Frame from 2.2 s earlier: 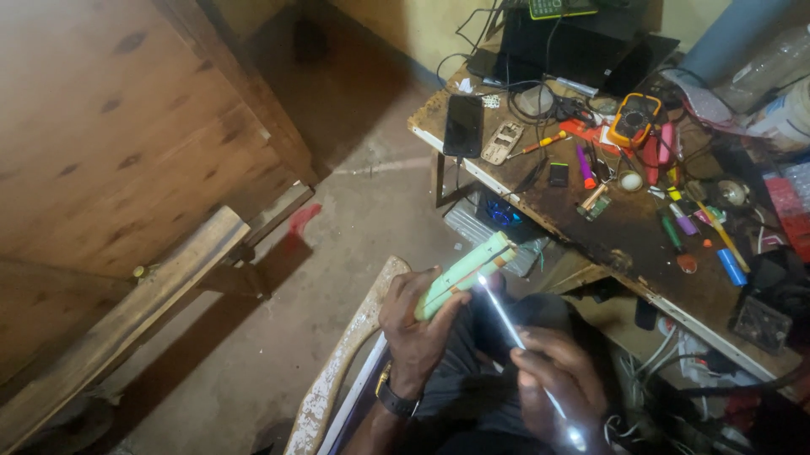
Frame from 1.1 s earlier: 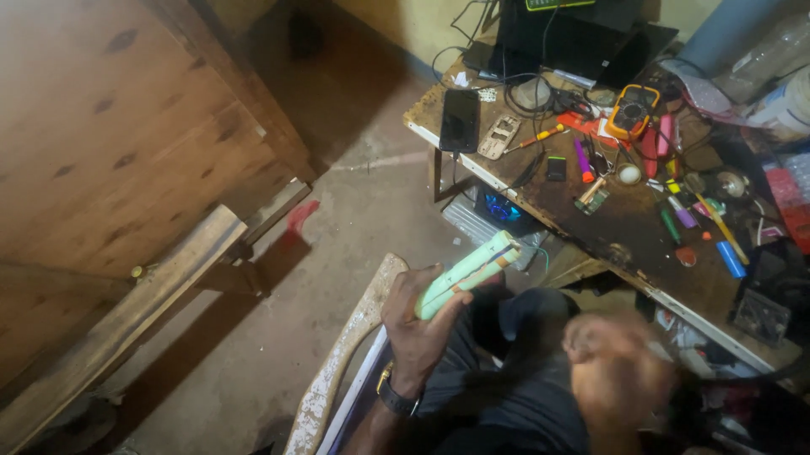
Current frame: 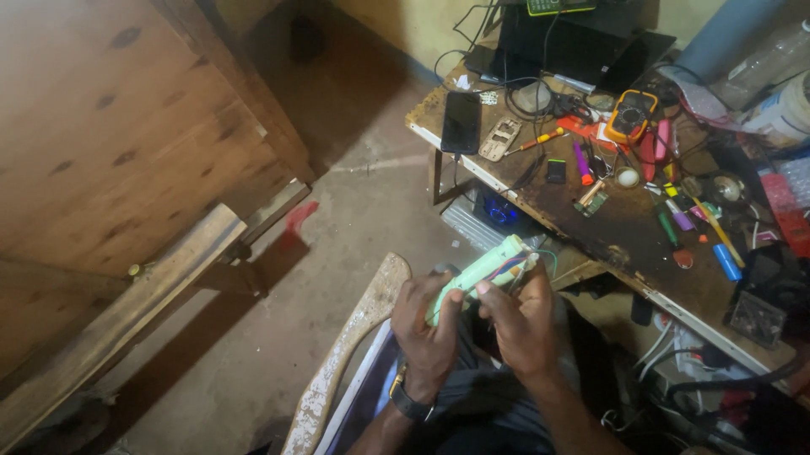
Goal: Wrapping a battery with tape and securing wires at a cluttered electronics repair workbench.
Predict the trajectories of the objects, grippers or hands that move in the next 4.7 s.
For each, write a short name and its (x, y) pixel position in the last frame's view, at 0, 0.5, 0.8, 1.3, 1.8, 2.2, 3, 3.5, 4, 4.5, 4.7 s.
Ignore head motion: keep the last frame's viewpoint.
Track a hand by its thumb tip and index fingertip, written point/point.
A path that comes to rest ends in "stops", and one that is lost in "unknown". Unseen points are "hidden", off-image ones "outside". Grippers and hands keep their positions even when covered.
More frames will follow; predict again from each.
thin metal pry tool: (535, 245) (519, 279) (521, 278) (527, 274) (533, 266) (614, 298) (532, 257) (534, 253) (535, 249) (544, 254) (553, 260)
left hand: (456, 291)/(450, 277) (458, 298)/(448, 282) (466, 298)/(449, 282) (465, 291)/(457, 269) (477, 299)/(458, 273) (475, 300)/(448, 270) (463, 296)/(451, 279) stops
right hand: (484, 284)/(497, 269) (487, 285)/(490, 294) (488, 287)/(495, 301) (486, 287)/(492, 279) (502, 282)/(503, 284) (570, 280)/(569, 263) (504, 273)/(517, 229) (505, 274)/(518, 242) (504, 273)/(510, 224) (505, 278)/(520, 220) (512, 274)/(514, 231)

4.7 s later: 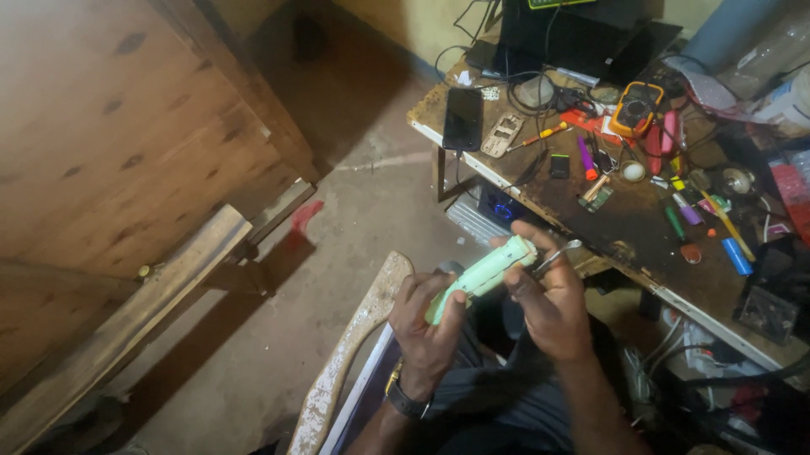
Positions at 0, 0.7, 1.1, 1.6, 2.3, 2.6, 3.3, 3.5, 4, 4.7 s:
mint green plastic device casing: (483, 274) (491, 282) (497, 284) (491, 290) (483, 297) (479, 299) (476, 303) stops
thin metal pry tool: (554, 257) (570, 267) (570, 275) (572, 292) (550, 332) (566, 351) (562, 362) (558, 366) (556, 376) (548, 385)
left hand: (461, 293)/(452, 276) (460, 293)/(469, 292) (458, 296)/(478, 296) (441, 292)/(464, 290) (460, 283)/(467, 289) (453, 292)/(464, 294) (446, 296)/(461, 299) stops
right hand: (512, 271)/(515, 228) (513, 283)/(519, 258) (514, 290)/(511, 256) (513, 296)/(511, 258) (484, 321)/(504, 263) (520, 307)/(522, 298) (519, 312)/(516, 302) (520, 312)/(514, 301) (517, 318)/(517, 301) (519, 324)/(516, 310)

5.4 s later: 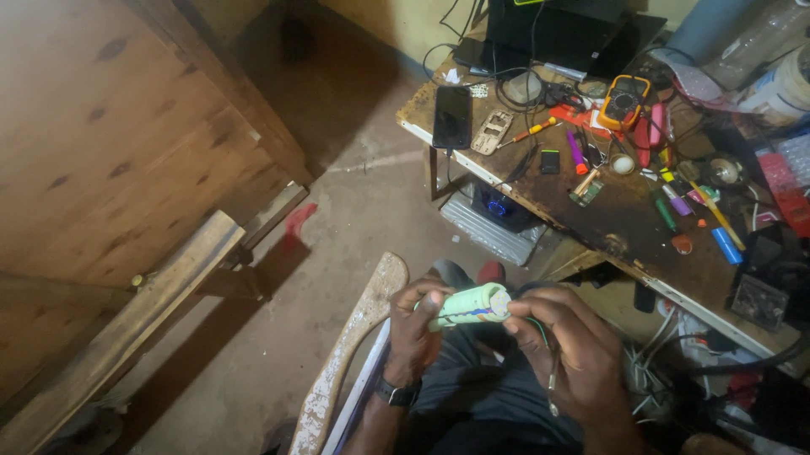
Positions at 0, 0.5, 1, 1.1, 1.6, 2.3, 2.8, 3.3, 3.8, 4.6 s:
mint green plastic device casing: (470, 305) (469, 307) (468, 307) (468, 308) (468, 310) (472, 312) (475, 311) (474, 311) (473, 309) (489, 311)
thin metal pry tool: (553, 379) (555, 373) (551, 369) (550, 364) (541, 362) (546, 370) (534, 378) (535, 376) (535, 371) (546, 357)
left hand: (440, 297)/(450, 295) (437, 300)/(447, 296) (438, 303)/(447, 297) (439, 303)/(446, 298) (439, 305)/(448, 302) (444, 305)/(460, 303) (445, 302)/(457, 300) (446, 301)/(457, 301) (445, 300)/(455, 300) (466, 300)/(481, 309)
right hand: (513, 323)/(512, 308) (515, 321)/(511, 307) (511, 318)/(512, 305) (510, 317)/(511, 306) (486, 343)/(503, 305) (496, 331)/(504, 311) (503, 329)/(509, 311) (505, 327)/(510, 313) (510, 321)/(509, 305) (522, 315)/(525, 300)

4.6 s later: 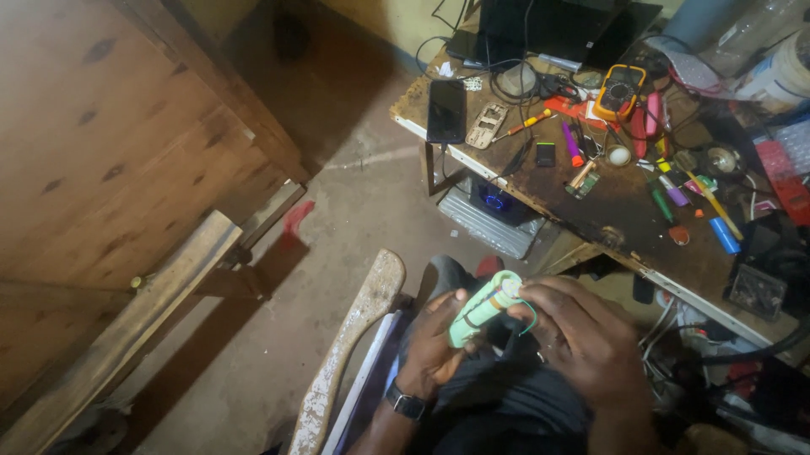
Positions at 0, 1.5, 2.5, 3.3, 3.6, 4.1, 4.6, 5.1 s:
thin metal pry tool: (542, 354) hidden (547, 359) (605, 375) (600, 348) (613, 350) (593, 356) (596, 345)
left hand: (463, 296)/(478, 305) (462, 298)/(477, 306) (467, 303)/(492, 308) (459, 310)/(481, 312) (458, 317)/(474, 306) (456, 306)/(471, 301) (460, 311)/(468, 305) (461, 310)/(465, 307)
right hand: (517, 311)/(520, 296) (508, 321)/(504, 301) (502, 324)/(522, 302) (538, 327)/(543, 322) (536, 317)/(532, 305) stops

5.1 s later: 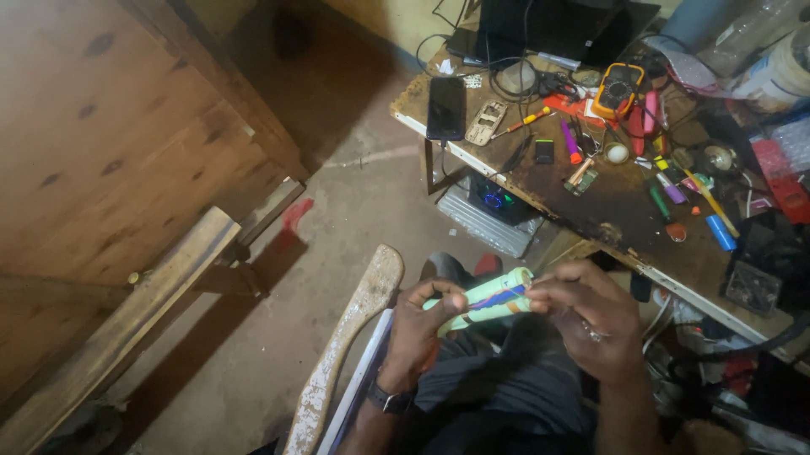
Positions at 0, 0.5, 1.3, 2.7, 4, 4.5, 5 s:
mint green plastic device casing: (487, 300) (492, 287) (472, 259) (501, 291) (503, 302) (503, 303) (500, 308)
thin metal pry tool: (592, 331) (605, 320) hidden (641, 209) stops
dark blue cylindrical battery: (497, 298) (498, 281) (478, 251) (505, 276) (490, 267) (491, 272) (499, 281)
left hand: (460, 301)/(463, 299) (464, 284)/(463, 289) (451, 261)/(450, 265) (473, 284)/(475, 284) (476, 278)/(494, 282) (477, 280)/(489, 284) (478, 282)/(495, 294)
right hand: (536, 302)/(530, 291) (549, 290)/(544, 263) (608, 182)/(614, 169) (509, 290)/(519, 275) (526, 297)/(531, 269) (526, 308)/(535, 276) (565, 307)/(541, 278)

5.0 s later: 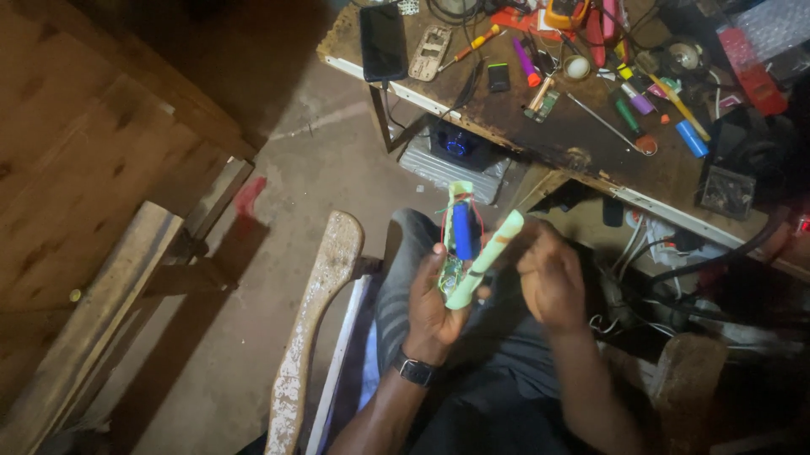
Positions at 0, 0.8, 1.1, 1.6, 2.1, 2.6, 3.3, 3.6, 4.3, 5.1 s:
mint green plastic device casing: (468, 259) (469, 265) (463, 262) (456, 258) (452, 253) (462, 262) (469, 268) (462, 260) (475, 272) (479, 285)
dark blue cylindrical battery: (463, 230) (472, 239) (465, 235) (475, 230) (505, 236) (491, 237) (483, 234) (532, 233) (535, 262) hidden
left hand: (441, 235)/(461, 245) (447, 250)/(455, 258) (440, 249)/(450, 255) (434, 247)/(446, 254) (432, 247)/(453, 250) (439, 252)/(457, 254) (447, 257)/(459, 254) (439, 253)/(456, 261) (455, 269)/(473, 268) (460, 278)/(467, 280)
right hand: (536, 246)/(507, 219) (490, 226)/(500, 194) (501, 218)/(494, 193) (467, 254)/(479, 218) (510, 249)/(518, 214) (498, 245)/(532, 210) (490, 235)/(515, 214) (530, 218)/(534, 198) (508, 224)/(510, 227) (510, 250)/(511, 238)

